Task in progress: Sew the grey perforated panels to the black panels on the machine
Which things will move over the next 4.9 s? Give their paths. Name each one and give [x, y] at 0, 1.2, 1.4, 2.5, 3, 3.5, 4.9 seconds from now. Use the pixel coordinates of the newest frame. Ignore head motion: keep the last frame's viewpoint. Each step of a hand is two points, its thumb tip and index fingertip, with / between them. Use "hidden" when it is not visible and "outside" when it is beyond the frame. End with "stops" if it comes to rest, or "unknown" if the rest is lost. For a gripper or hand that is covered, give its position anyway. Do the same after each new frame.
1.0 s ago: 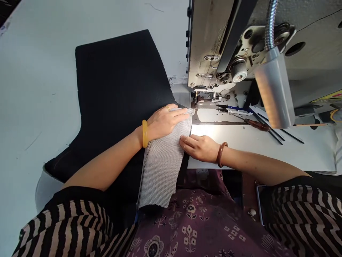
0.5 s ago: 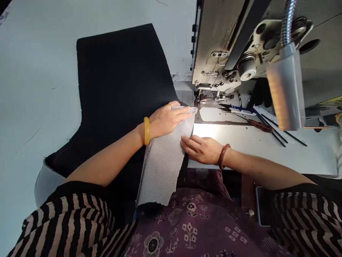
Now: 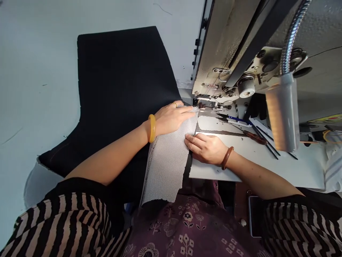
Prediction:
black fabric panel with grey perforated side panels: [124, 107] [126, 101] [127, 100] [127, 102] [121, 103] [129, 100] [130, 99]
white plastic strip with black edge: hidden hidden hidden [271, 135] [280, 154] [192, 139] [194, 139]
left hand: [182, 115]/[193, 114] [184, 114]/[193, 113] [185, 115]/[192, 118] [191, 124]/[191, 118] [190, 124]/[192, 115] [186, 120]/[191, 116] [192, 120]/[195, 114]
right hand: [190, 150]/[186, 143] [191, 151]/[188, 143] [192, 149]/[189, 142] [278, 143]/[277, 145] [284, 155]/[273, 150] [192, 130]/[186, 127] [194, 139]/[189, 130]

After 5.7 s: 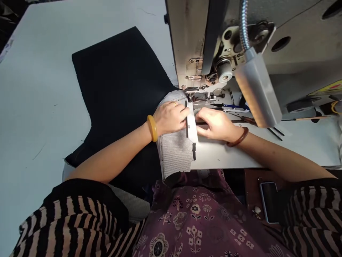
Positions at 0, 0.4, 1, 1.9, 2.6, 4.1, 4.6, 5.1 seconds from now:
black fabric panel with grey perforated side panels: [124, 104] [127, 101] [128, 100] [135, 102] [125, 101] [122, 88] [129, 89] [134, 85]
white plastic strip with black edge: [191, 121] [189, 121] [190, 120] [191, 119] [190, 113] [191, 105] stops
left hand: [186, 119]/[185, 116] [186, 120]/[190, 113] [188, 134]/[187, 127] [189, 141]/[193, 136] [191, 133]/[193, 132] [190, 108]/[187, 112] [183, 131]/[190, 116] [184, 132]/[191, 117]
right hand: [193, 128]/[194, 123] [192, 132]/[191, 132] [194, 144]/[194, 141] [193, 158]/[193, 148] [193, 145]/[193, 142] [194, 124]/[191, 117] [195, 125]/[191, 128] [196, 124]/[192, 131]

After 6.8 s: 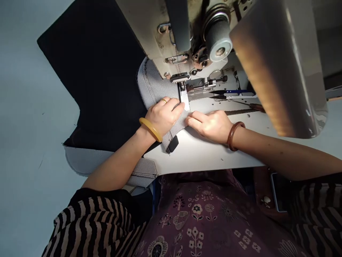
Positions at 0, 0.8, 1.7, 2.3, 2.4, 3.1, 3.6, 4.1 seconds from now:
black fabric panel with grey perforated side panels: [107, 75] [97, 79] [98, 69] [99, 70] [101, 69] [100, 72] [96, 61] [96, 62]
left hand: [178, 106]/[182, 107] [182, 108]/[182, 107] [182, 96]/[179, 95] [172, 108]/[181, 108] [172, 108]/[180, 109] [174, 105]/[180, 107] [173, 94]/[179, 97] [173, 96]/[179, 99]
right hand: [193, 117]/[190, 121] [193, 122]/[192, 124] [190, 120]/[186, 105] [191, 117]/[186, 113] [191, 117]/[185, 111] [191, 112]/[188, 100] [190, 110]/[190, 100] [191, 111]/[190, 105]

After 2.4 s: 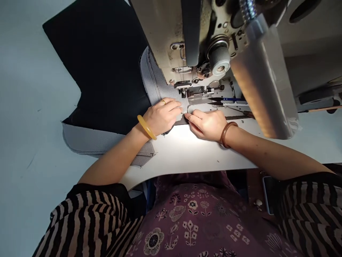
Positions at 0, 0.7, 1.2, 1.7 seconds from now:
black fabric panel with grey perforated side panels: [110, 71] [107, 74] [103, 64] [103, 65]
left hand: [173, 111]/[180, 112] [175, 109]/[180, 111] [174, 98]/[179, 101] [174, 100]/[179, 103]
right hand: [190, 120]/[185, 115] [190, 116]/[188, 105] [189, 114]/[190, 105] [190, 115]/[189, 110]

